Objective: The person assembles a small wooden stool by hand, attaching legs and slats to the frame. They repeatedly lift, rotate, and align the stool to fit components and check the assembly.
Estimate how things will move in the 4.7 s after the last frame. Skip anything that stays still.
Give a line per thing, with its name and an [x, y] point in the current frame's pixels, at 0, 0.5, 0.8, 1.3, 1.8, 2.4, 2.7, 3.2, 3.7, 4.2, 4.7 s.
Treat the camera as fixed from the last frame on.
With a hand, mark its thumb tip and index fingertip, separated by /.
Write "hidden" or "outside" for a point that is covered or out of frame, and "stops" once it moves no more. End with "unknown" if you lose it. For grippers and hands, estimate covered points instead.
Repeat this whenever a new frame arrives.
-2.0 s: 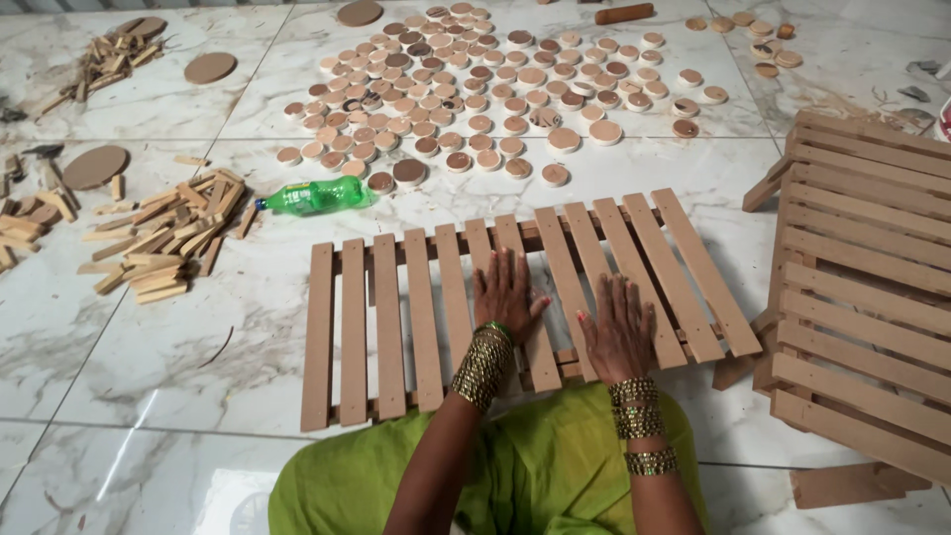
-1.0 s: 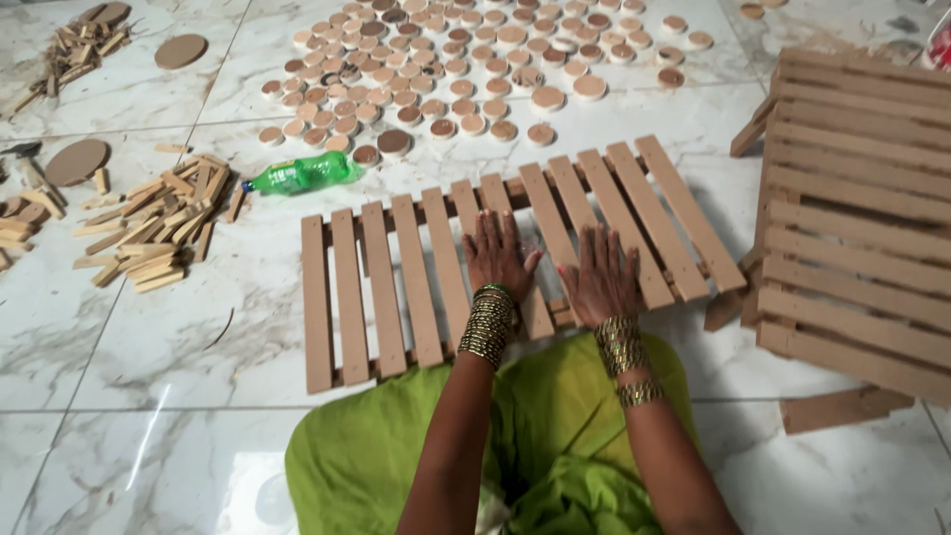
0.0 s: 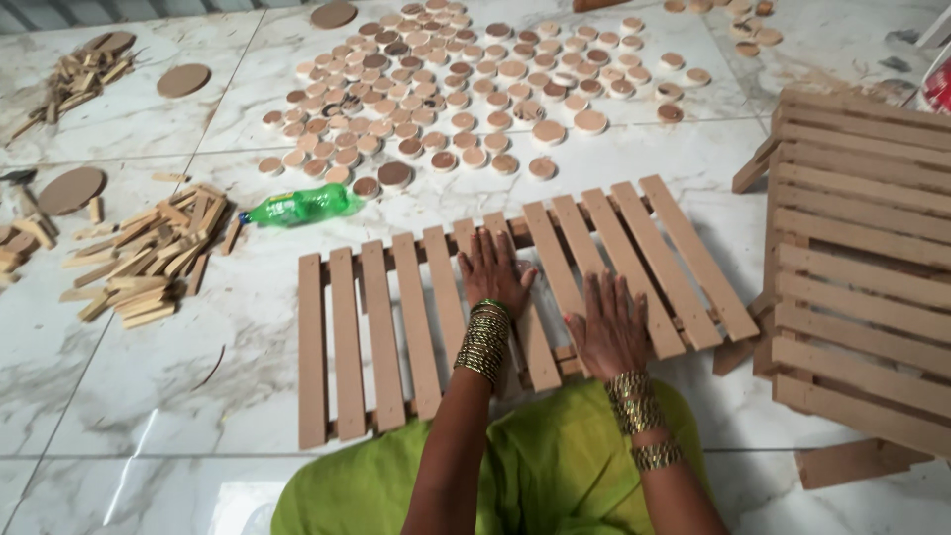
small brown piece of sandpaper: [514, 269] [509, 241] [505, 261] [497, 296] [489, 335] [464, 231] [470, 260] [457, 354] [416, 270] [386, 251] [384, 374]
left hand: [535, 269]/[498, 228] [539, 242]/[485, 205] [554, 288]/[497, 241] [540, 346]/[518, 306] [515, 344]/[481, 295] [490, 228]/[451, 201] [492, 257]/[457, 220] [478, 356]/[435, 312] [442, 267]/[399, 235] [410, 239]/[369, 213] [414, 369]/[362, 334]

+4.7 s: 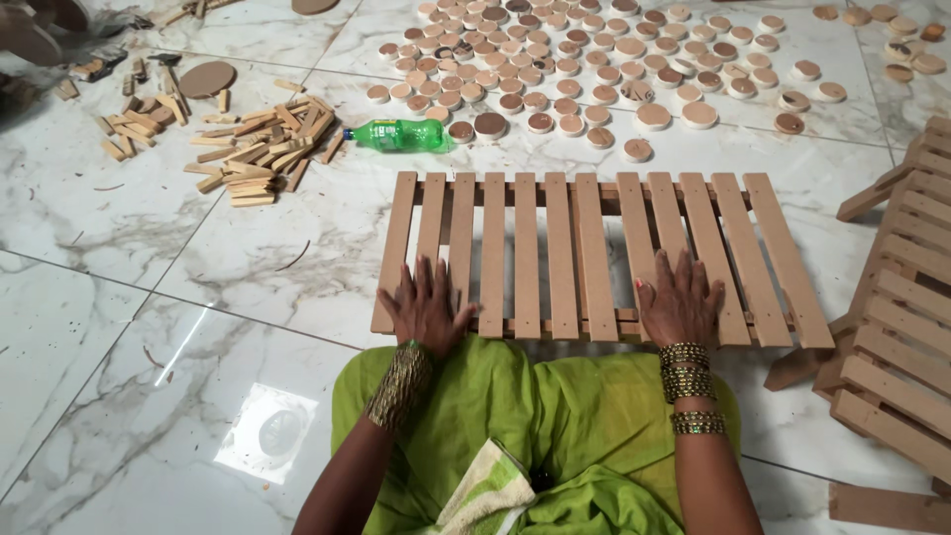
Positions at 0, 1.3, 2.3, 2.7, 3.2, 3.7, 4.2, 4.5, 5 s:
small brown piece of sandpaper: [449, 302] hidden hidden [662, 203] [660, 235] [657, 273] [690, 297] [704, 252] [704, 201]
left hand: [478, 304]/[438, 261] [512, 319]/[510, 263] [686, 263]/[693, 220] [688, 205]/[654, 163] [701, 308]/[690, 257] [651, 283]/[635, 228] [554, 295]/[546, 254] [561, 304]/[546, 260] [564, 304]/[547, 260]
right hand: [640, 283]/[663, 250] [643, 291]/[666, 257] [690, 290]/[717, 261] [679, 293]/[714, 262] [731, 294]/[747, 266] [657, 300]/[669, 261] [677, 306]/[704, 267] [691, 263]/[716, 225] [690, 198]/[719, 169]

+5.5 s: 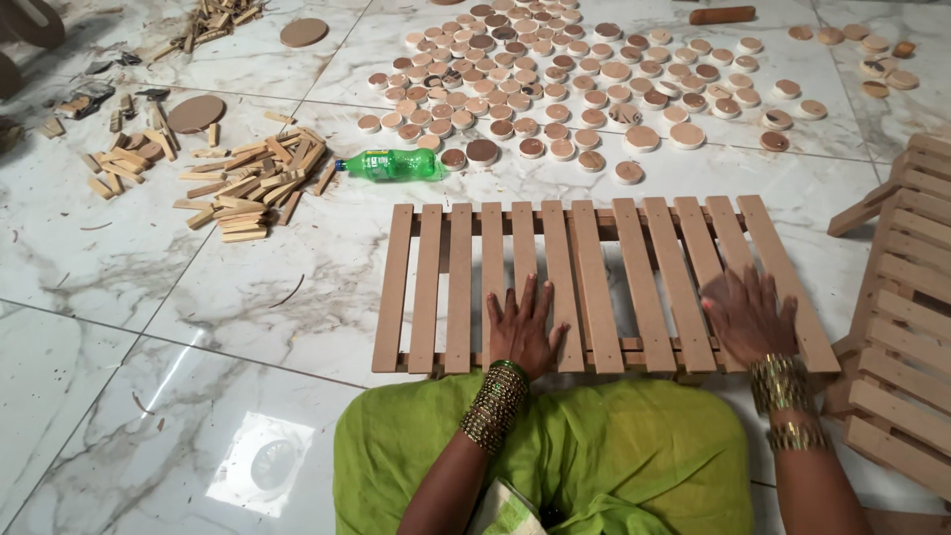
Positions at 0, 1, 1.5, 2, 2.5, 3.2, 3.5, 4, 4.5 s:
small brown piece of sandpaper: [719, 291] [726, 217] [735, 235] [762, 302] [598, 300] [573, 317] [475, 318] [585, 305] [587, 306]
left hand: [563, 323]/[546, 280] [553, 338]/[538, 292] [557, 328]/[538, 284] [558, 325]/[541, 284] [561, 333]/[550, 287] [473, 308]/[457, 273] [451, 299]/[433, 272] [513, 339]/[489, 296] [471, 257]/[447, 221]
right hand: [705, 302]/[732, 266] [700, 217]/[749, 186] [707, 238]/[752, 202] [733, 299]/[776, 268] [573, 310]/[608, 273] [558, 334]/[580, 290] [465, 349]/[471, 299] [570, 315]/[590, 272] [571, 323]/[590, 277]

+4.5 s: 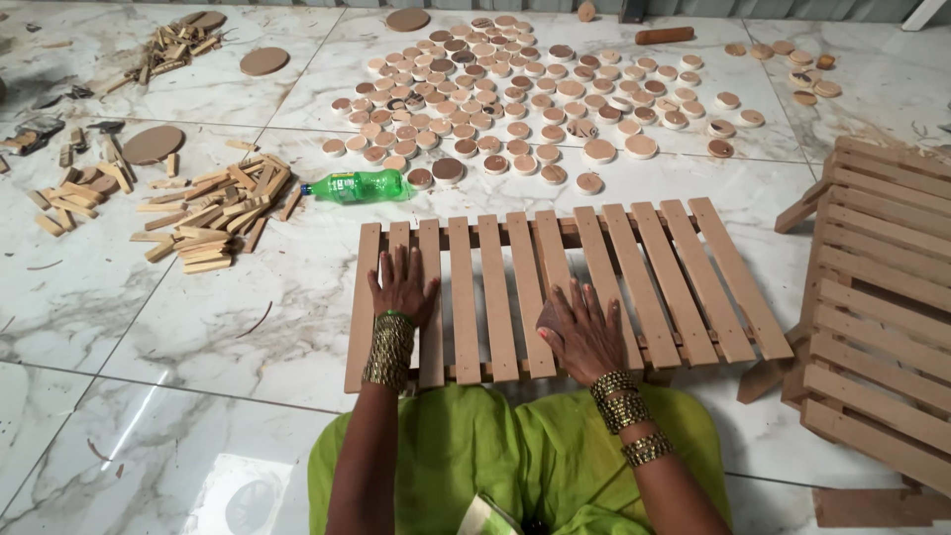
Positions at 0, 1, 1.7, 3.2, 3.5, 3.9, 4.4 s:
small brown piece of sandpaper: [556, 315] [551, 317] [554, 321] [552, 316] [551, 317] [541, 328] [523, 322]
left hand: [440, 274]/[413, 240] [433, 371]/[412, 329] [439, 319]/[411, 283] [432, 227]/[415, 206] [431, 244]/[414, 219] [451, 314]/[434, 278] [459, 320]/[440, 285]
right hand: [542, 332]/[557, 286] [538, 328]/[553, 283] [543, 335]/[558, 289] [540, 331]/[556, 287] [541, 333]/[557, 288] [536, 351]/[536, 306] [508, 348]/[515, 297]

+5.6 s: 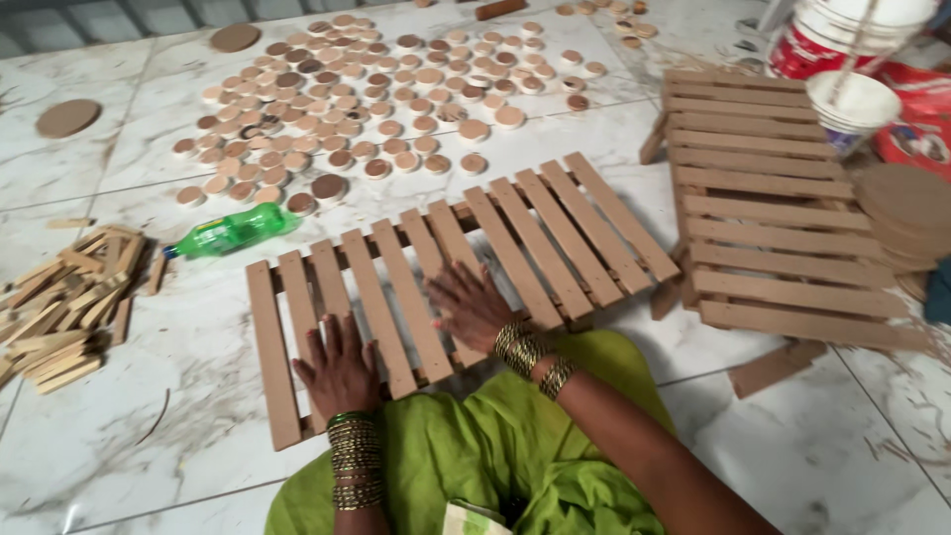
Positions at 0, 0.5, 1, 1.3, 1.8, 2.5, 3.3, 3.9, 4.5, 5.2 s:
left hand: [368, 344]/[344, 314] [441, 327]/[414, 292] [409, 241]/[388, 215] [402, 226]/[382, 202] [424, 247]/[399, 218] [465, 348]/[430, 305] [421, 221]/[380, 199] [458, 310]/[420, 275] [494, 305]/[473, 268] [461, 225]/[453, 199]
right hand: [433, 324]/[427, 280] [439, 342]/[429, 303] [405, 250]/[402, 216] [399, 236]/[397, 201] [413, 292]/[417, 249] [457, 358]/[441, 300] [412, 242]/[401, 202] [444, 326]/[433, 277] [451, 339]/[433, 293] [410, 259]/[393, 214]

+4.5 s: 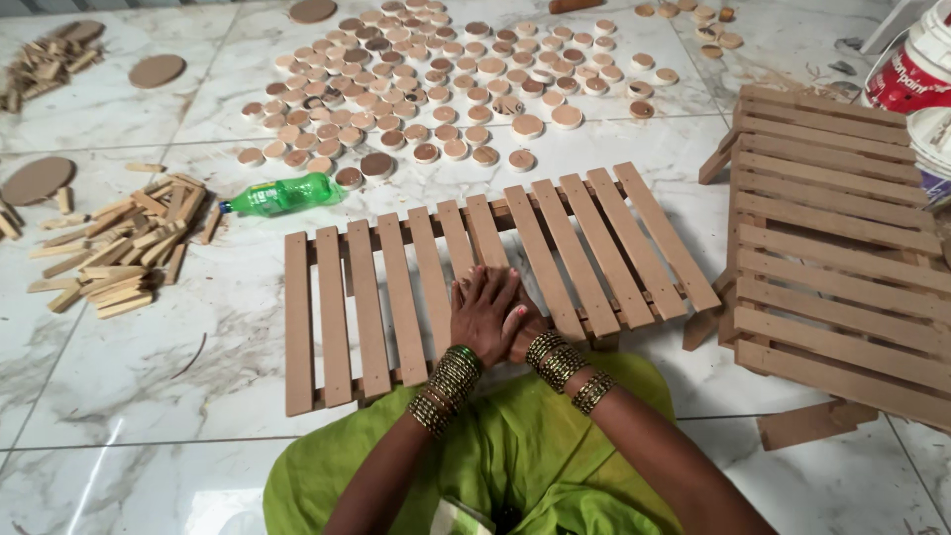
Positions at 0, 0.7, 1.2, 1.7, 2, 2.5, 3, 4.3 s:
left hand: [522, 307]/[507, 267] [502, 221]/[499, 193] [505, 237]/[498, 209] [528, 321]/[518, 283] [521, 339]/[511, 302] [505, 266]/[498, 237] [496, 227]/[487, 200] [456, 290]/[446, 259]
right hand: [474, 333]/[464, 284] [446, 248]/[437, 200] [453, 262]/[445, 210] [476, 341]/[459, 295] [474, 364]/[452, 315] [458, 290]/[440, 246] [444, 254]/[433, 209] [406, 332]/[381, 283]

